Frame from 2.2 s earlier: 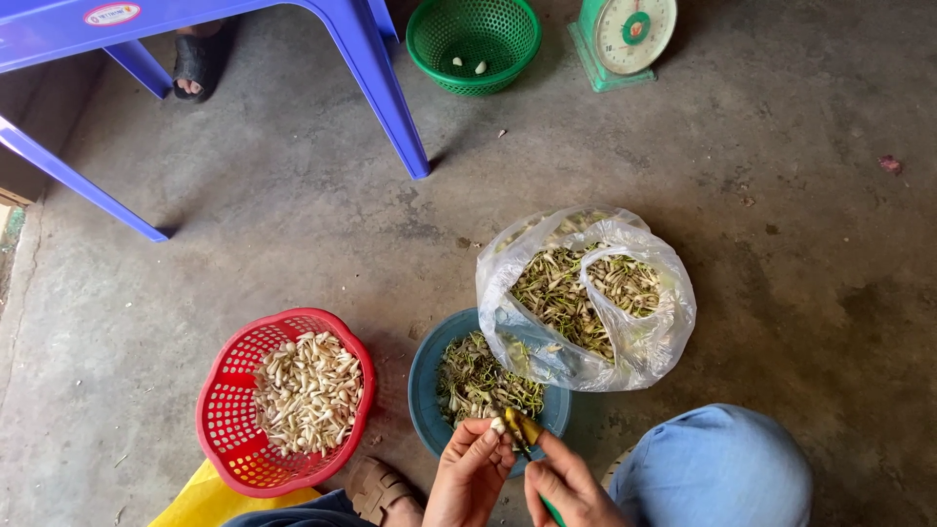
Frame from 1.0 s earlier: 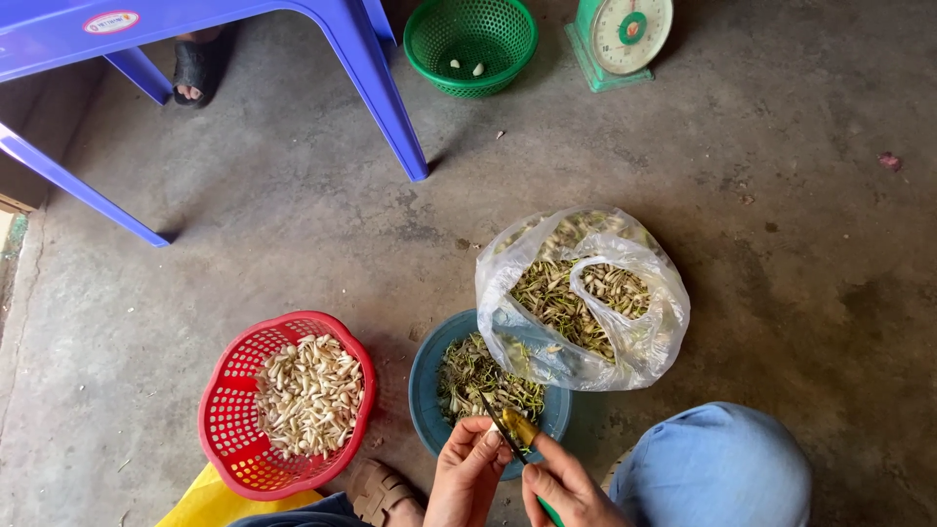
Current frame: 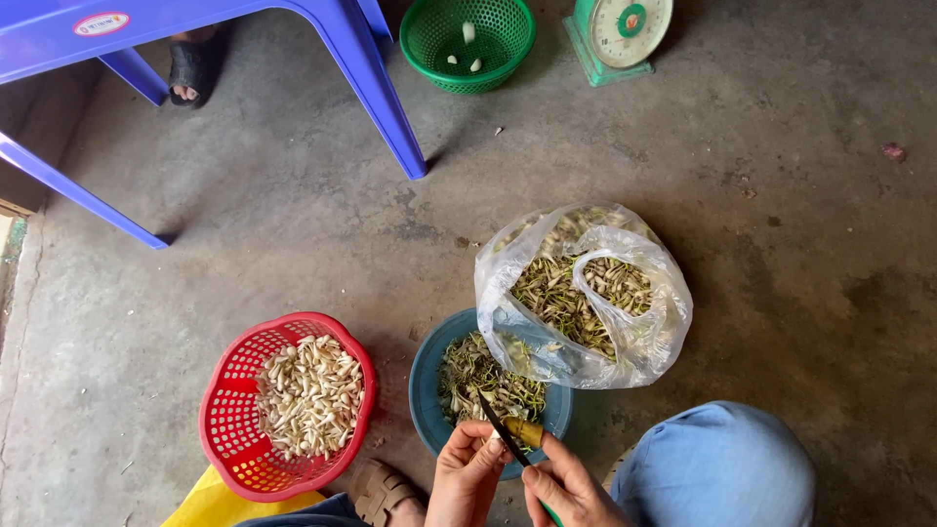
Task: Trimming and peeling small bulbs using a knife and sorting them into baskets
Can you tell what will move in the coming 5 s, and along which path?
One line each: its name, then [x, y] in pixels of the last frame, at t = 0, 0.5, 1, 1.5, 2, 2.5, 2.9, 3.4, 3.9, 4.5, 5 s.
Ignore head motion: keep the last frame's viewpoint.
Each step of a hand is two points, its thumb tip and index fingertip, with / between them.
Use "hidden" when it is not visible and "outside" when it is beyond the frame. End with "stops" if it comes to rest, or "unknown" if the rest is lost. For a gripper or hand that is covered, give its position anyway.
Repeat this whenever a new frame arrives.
green-handled knife: [529, 467] [530, 463] [524, 465] [520, 467] [535, 456] [543, 449] [525, 469] [529, 465] [532, 461] [529, 456] [517, 464]
small white bulb: [495, 436] [492, 426] [480, 420] hidden hidden hidden hidden hidden hidden hidden hidden
left hand: [495, 445]/[494, 433] [503, 447]/[491, 415] [489, 426]/[498, 423] [488, 446]/[487, 444] [423, 396]/[435, 385] [458, 388]/[450, 392] [491, 429]/[491, 417] [490, 434]/[494, 424] [488, 437]/[492, 426] [490, 443]/[491, 428] [486, 433]/[493, 434]
right hand: [526, 476]/[510, 433] [527, 471]/[513, 425] [526, 475]/[523, 427] [518, 479]/[511, 435] [532, 464]/[510, 428] [544, 452]/[525, 413] [526, 472]/[515, 419] [527, 464]/[510, 420] [531, 462]/[511, 425] [533, 457]/[514, 427] [522, 475]/[522, 421]

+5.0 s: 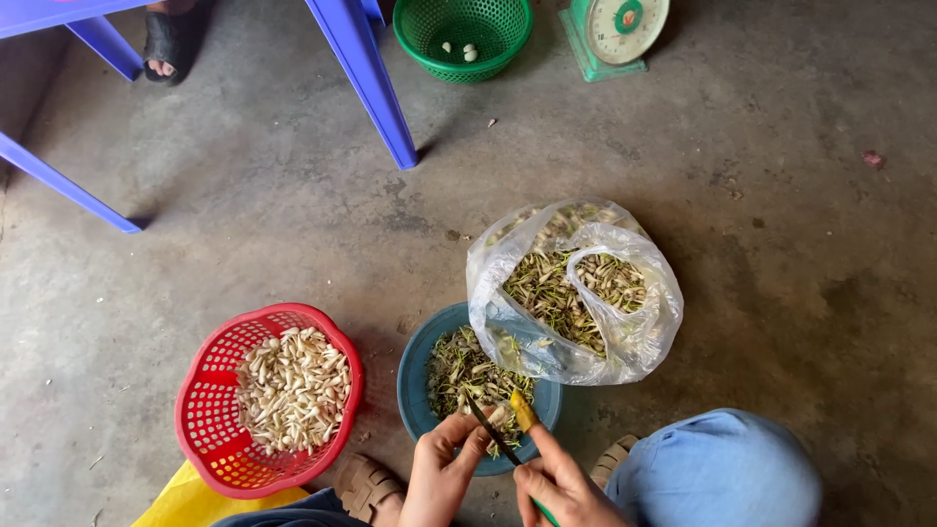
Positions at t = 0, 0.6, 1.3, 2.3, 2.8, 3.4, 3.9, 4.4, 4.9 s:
green-handled knife: [518, 465] [523, 454] [540, 449] [542, 450] [524, 461] [523, 464] [523, 463] [526, 452] [519, 463]
bulb cluster with stems: [492, 419] [490, 418] [500, 416] [485, 415] [478, 416] [470, 416] [471, 420] [484, 427] [471, 417]
left hand: [487, 435]/[493, 435] [489, 438]/[495, 421] [482, 431]/[496, 413] [467, 412]/[474, 402] [478, 422]/[485, 410] [476, 423]/[479, 413] [478, 426]/[479, 412] [490, 433]/[491, 421] [483, 424]/[464, 384]
right hand: [524, 478]/[522, 421] [526, 467]/[517, 420] [542, 447]/[523, 406] [544, 443]/[520, 405] [528, 472]/[511, 419] [521, 478]/[507, 426] [521, 478]/[508, 428] [527, 461]/[521, 414] [518, 477]/[503, 426]

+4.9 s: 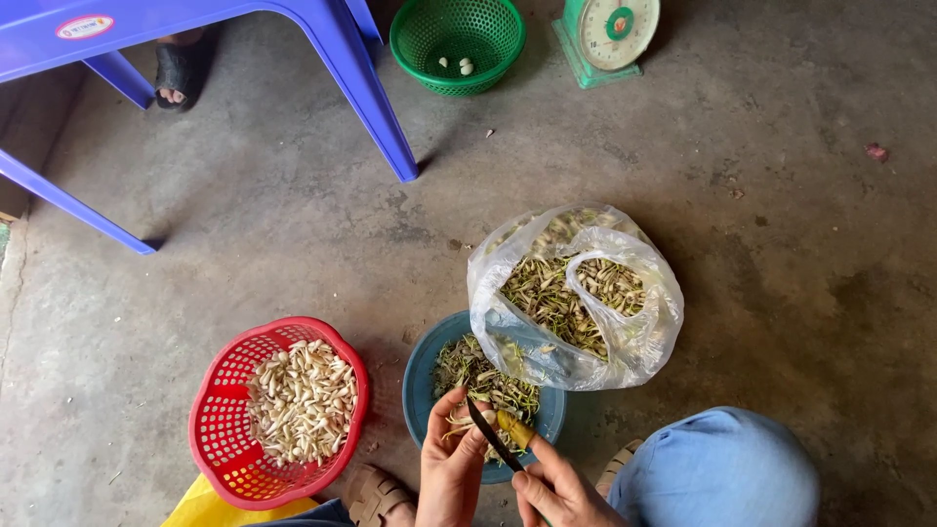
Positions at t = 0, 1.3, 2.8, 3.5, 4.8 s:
bulb cluster with stems: [470, 423] [487, 427] [491, 436] hidden [474, 427]
left hand: [481, 430]/[463, 391] [469, 413]/[497, 407] [494, 456]/[497, 435] [487, 452]/[492, 427] [495, 443]/[487, 434]
right hand: [518, 482]/[503, 432] [535, 466]/[507, 430] [525, 468]/[513, 430] [518, 475]/[509, 433] [524, 465]/[504, 433]

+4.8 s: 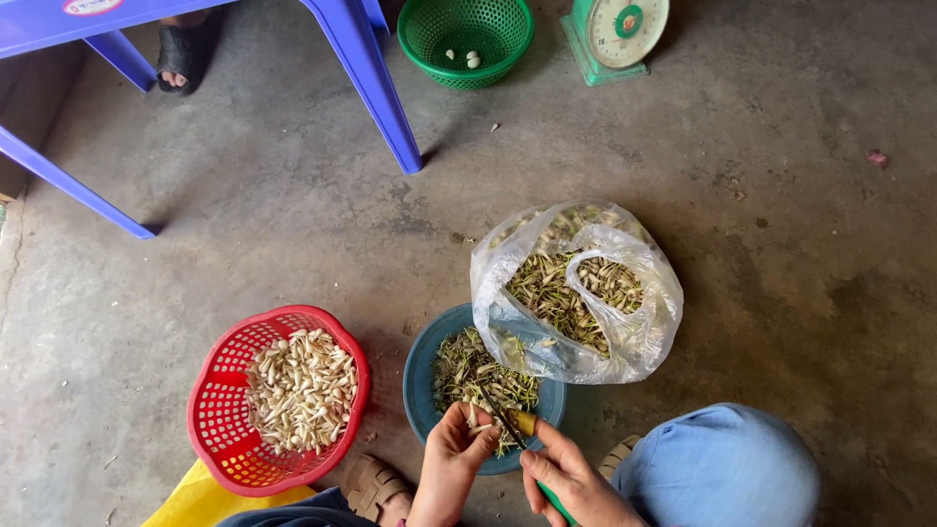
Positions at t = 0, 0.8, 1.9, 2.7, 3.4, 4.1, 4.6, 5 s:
green-handled knife: [526, 452] [511, 443] [496, 390] [557, 388] [560, 436] [529, 442] [530, 439] [533, 430]
pale bulb with green stem: hidden hidden hidden hidden [490, 388] [478, 408] [479, 410] [489, 409]
left hand: [495, 434]/[488, 425] [492, 460]/[505, 451] [305, 394]/[311, 381] [483, 373]/[482, 375] [490, 400]/[491, 379] [493, 418]/[482, 396] [497, 420]/[485, 402] [501, 421]/[499, 400]
right hand: [525, 455]/[505, 424] [491, 440]/[497, 395] [476, 386]/[472, 351] [537, 394]/[530, 356] [557, 434]/[536, 386] [527, 455]/[511, 402] [529, 453]/[511, 404] [531, 441]/[518, 403]

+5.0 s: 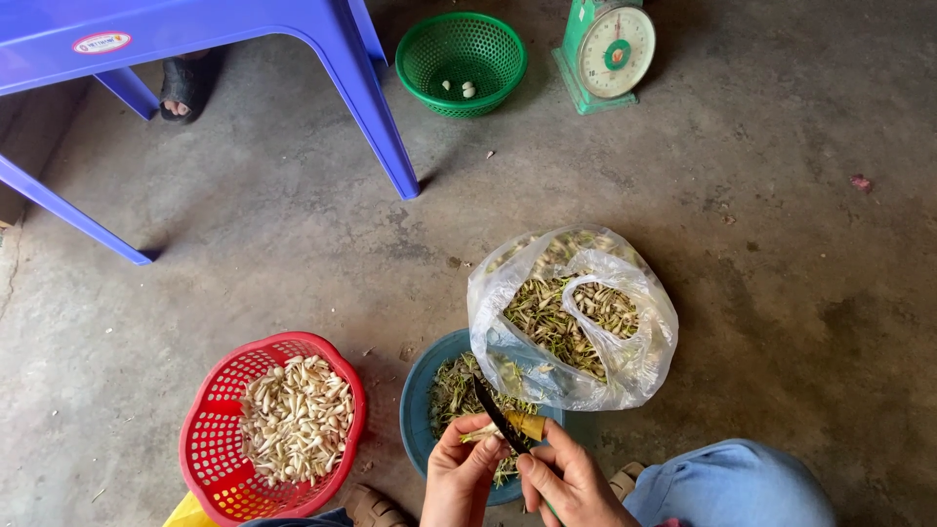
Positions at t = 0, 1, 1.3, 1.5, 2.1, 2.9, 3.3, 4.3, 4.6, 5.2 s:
green-handled knife: [524, 454] [532, 463] [541, 470] [530, 479] [532, 476] [533, 466] [504, 481] [491, 490] [504, 487] [505, 474]
pale bulb with green stem: [482, 433] [493, 438] [484, 429] [490, 431] [490, 430] [489, 429] [462, 459] [446, 454] [461, 435] [471, 449]
left hand: [494, 445]/[491, 424] [498, 444]/[499, 433] [477, 432]/[482, 422] [484, 436]/[486, 424] [484, 438]/[485, 424] [480, 434]/[486, 423] [468, 466]/[476, 440] [395, 432]/[419, 382] [449, 437]/[456, 421] [478, 452]/[474, 438]
right hand: [523, 465]/[510, 426] [537, 457]/[504, 421] [539, 461]/[514, 418] [529, 472]/[506, 425] [534, 470]/[506, 428] [536, 461]/[513, 420] [501, 491]/[488, 439] [500, 495]/[472, 461] [506, 498]/[486, 447] [505, 486]/[493, 439]

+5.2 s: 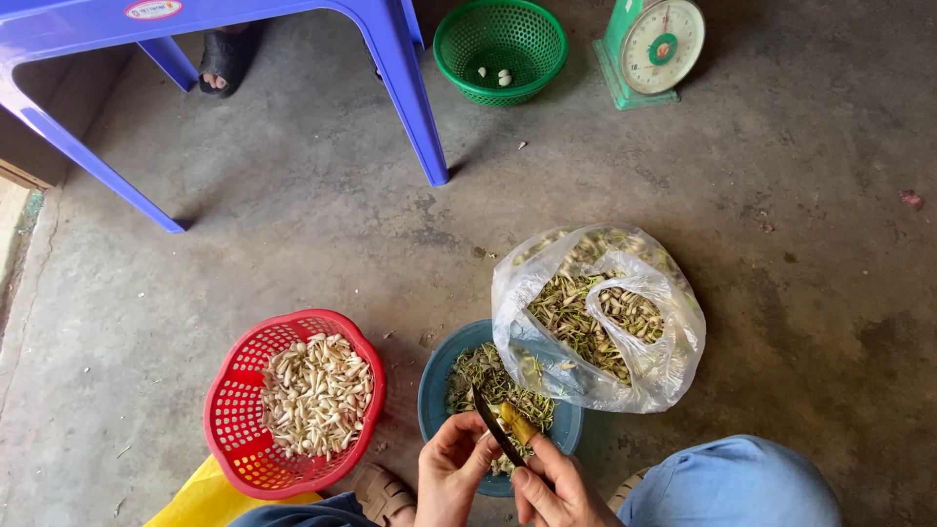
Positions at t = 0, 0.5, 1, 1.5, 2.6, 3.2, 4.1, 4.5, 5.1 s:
green-handled knife: [521, 465] [525, 470] [526, 452] [520, 464] [522, 469] [519, 466] [551, 459] [563, 455] [541, 483]
left hand: [495, 441]/[491, 427] [489, 440]/[482, 429] [498, 448]/[492, 436] [482, 436]/[480, 419] [480, 435]/[485, 430] [484, 436]/[482, 421] [410, 414]/[409, 399] [456, 394]/[456, 384] [487, 432]/[494, 422]
right hand: [521, 477]/[510, 430] [514, 479]/[507, 431] [520, 463]/[513, 423] [520, 476]/[503, 433] [518, 479]/[505, 432] [516, 476]/[502, 431] [550, 460]/[539, 409] [562, 460]/[546, 415] [540, 485]/[522, 430]

